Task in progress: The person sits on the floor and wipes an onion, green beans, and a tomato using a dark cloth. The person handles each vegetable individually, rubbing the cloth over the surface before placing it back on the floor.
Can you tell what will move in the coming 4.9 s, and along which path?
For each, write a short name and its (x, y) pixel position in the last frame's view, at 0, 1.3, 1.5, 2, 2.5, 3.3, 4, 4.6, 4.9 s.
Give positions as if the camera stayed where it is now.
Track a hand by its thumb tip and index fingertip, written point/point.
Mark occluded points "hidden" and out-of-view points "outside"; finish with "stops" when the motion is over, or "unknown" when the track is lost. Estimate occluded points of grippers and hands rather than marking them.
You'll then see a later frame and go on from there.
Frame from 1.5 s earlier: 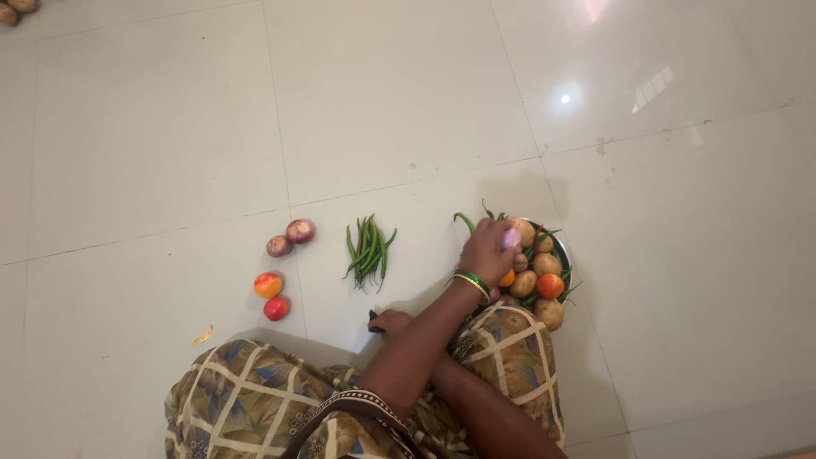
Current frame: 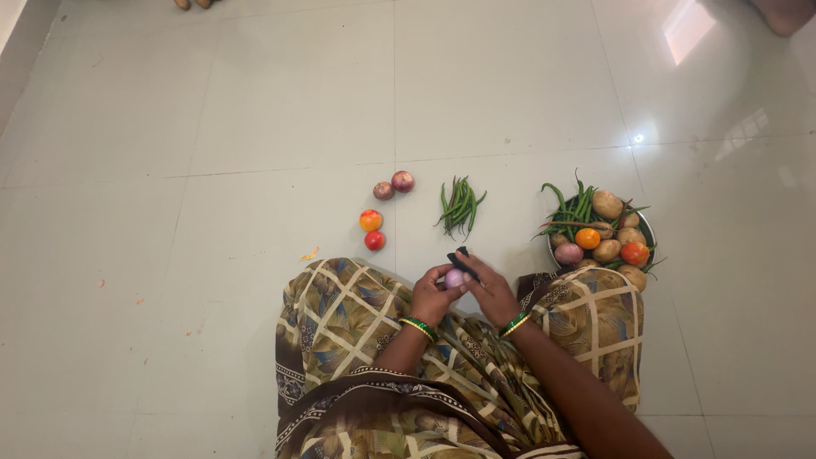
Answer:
dark cloth: (460, 261) (465, 262) (460, 269) (455, 270) (449, 273) (468, 274) (463, 268) (461, 269) (469, 267)
right hand: (467, 277)/(459, 254) (471, 274)/(466, 253) (465, 285)/(458, 261) (463, 287)/(455, 265) (458, 289)/(450, 268) (471, 270)/(461, 265) (468, 273)/(458, 263) (464, 277)/(458, 259) (472, 267)/(462, 257)

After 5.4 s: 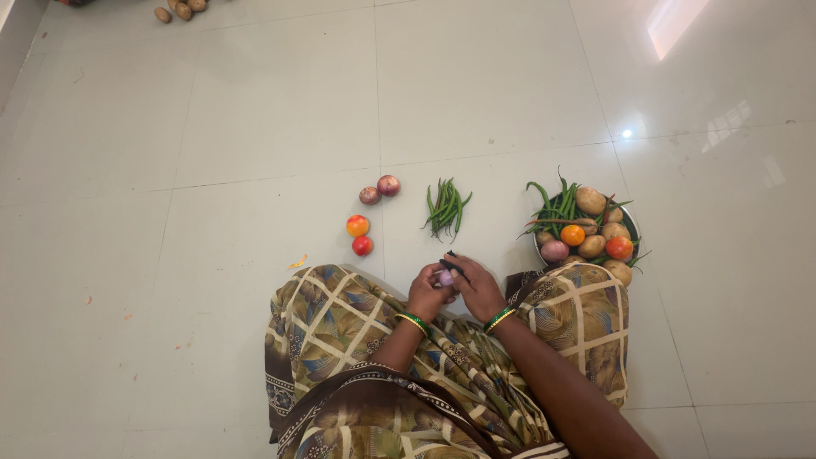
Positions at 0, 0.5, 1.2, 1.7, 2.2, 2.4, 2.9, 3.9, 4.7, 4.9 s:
peeled purple onion: (445, 277) (434, 265) (432, 264) (438, 264) (440, 267) (432, 264) (431, 265) (441, 263) (439, 264) (445, 269)
left hand: (455, 285)/(447, 267) (440, 268)/(433, 262) (440, 268)/(430, 258) (444, 269)/(435, 257) (447, 270)/(437, 258) (439, 267)/(427, 259) (439, 269)/(427, 258) (450, 271)/(438, 253) (448, 272)/(436, 255) (456, 279)/(443, 260)

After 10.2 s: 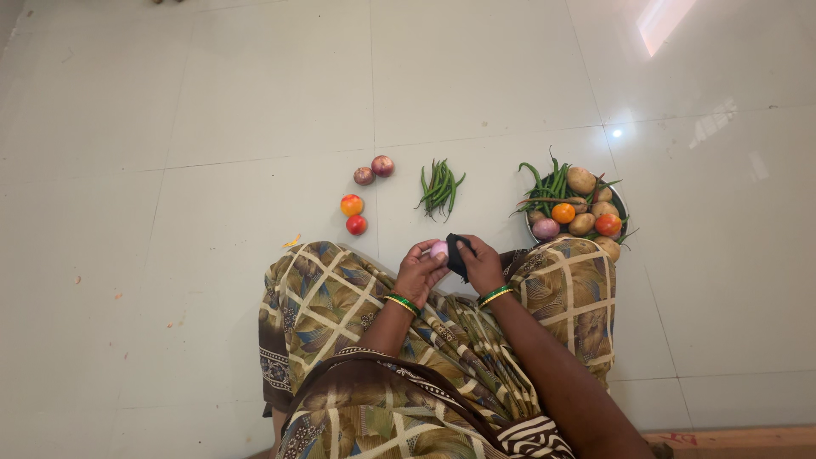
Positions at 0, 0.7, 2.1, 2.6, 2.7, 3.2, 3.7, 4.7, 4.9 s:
dark cloth: (456, 254) (454, 255) (456, 250) (461, 246) (461, 246) (459, 242) (454, 245) (448, 241) (438, 238)
left hand: (442, 255)/(438, 242) (438, 251)/(436, 239) (444, 253)/(441, 242) (446, 255)/(442, 242) (448, 257)/(446, 244) (449, 257)/(447, 243) (453, 267)/(446, 250) stops

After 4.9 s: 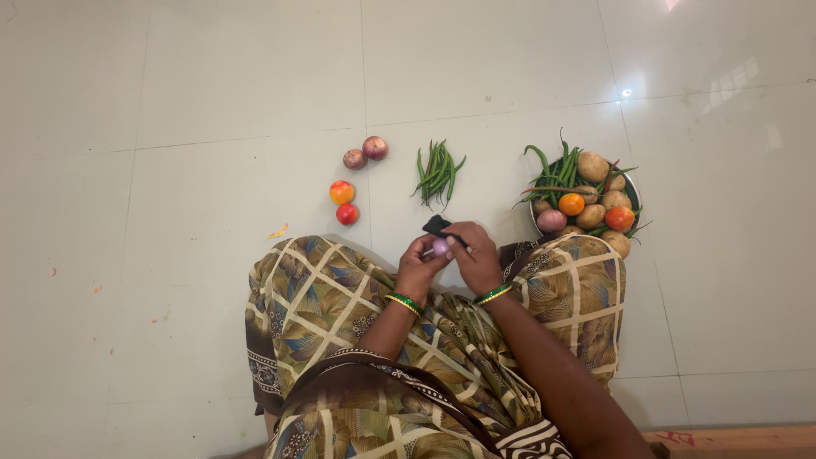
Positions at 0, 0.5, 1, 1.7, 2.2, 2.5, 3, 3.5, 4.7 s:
peeled purple onion: (440, 246) (436, 245) (451, 245) (445, 232) (446, 227) (446, 225) (421, 273) (382, 305) hidden
dark cloth: (440, 228) (434, 227) (443, 225) (439, 204) (449, 203) (447, 201) (456, 215) (461, 218) (416, 189)
left hand: (450, 254)/(441, 239) (448, 250)/(439, 240) (457, 256)/(447, 233) (452, 244)/(442, 226) (451, 240)/(439, 217) (452, 237)/(439, 213) (430, 294)/(408, 258) (384, 322)/(368, 286) (436, 202)/(426, 186)
right hand: (452, 239)/(449, 232) (447, 245)/(440, 232) (461, 228)/(450, 224) (452, 213)/(447, 206) (461, 214)/(455, 204) (461, 213)/(458, 203) (473, 206)/(466, 203) (480, 208)/(471, 203) (427, 184)/(424, 171)

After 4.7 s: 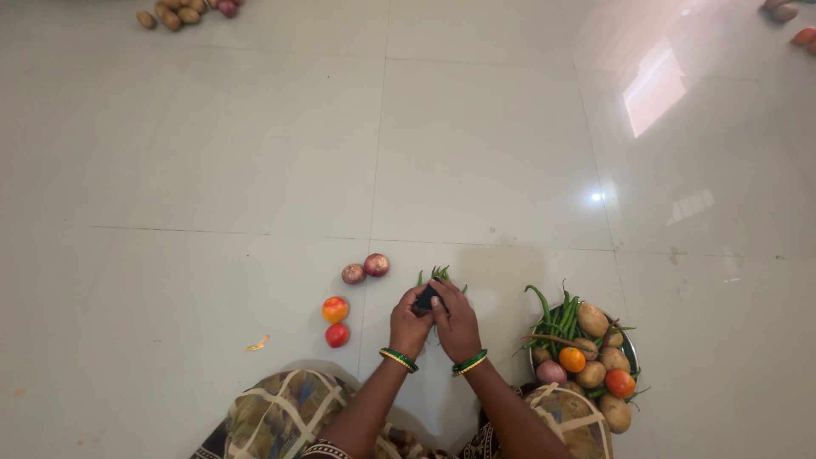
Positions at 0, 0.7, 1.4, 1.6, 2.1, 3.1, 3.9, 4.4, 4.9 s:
dark cloth: (425, 301) (438, 284) (454, 287) (442, 286) (454, 282) (438, 283) (451, 283) (437, 285) (449, 291)
left hand: (439, 307)/(431, 287) (443, 304)/(432, 278) (450, 309)/(436, 283) (447, 306)/(433, 279) (449, 308)/(436, 279) (443, 303)/(428, 277) (435, 295)/(425, 266) (434, 297)/(425, 274) (439, 313)/(436, 287)
right hand: (437, 299)/(435, 283) (451, 281)/(445, 274) (461, 280)/(454, 272) (454, 286)/(448, 277) (463, 276)/(456, 268) (448, 286)/(442, 279) (458, 275)/(448, 270) (445, 277)/(438, 270) (451, 275)/(437, 279)

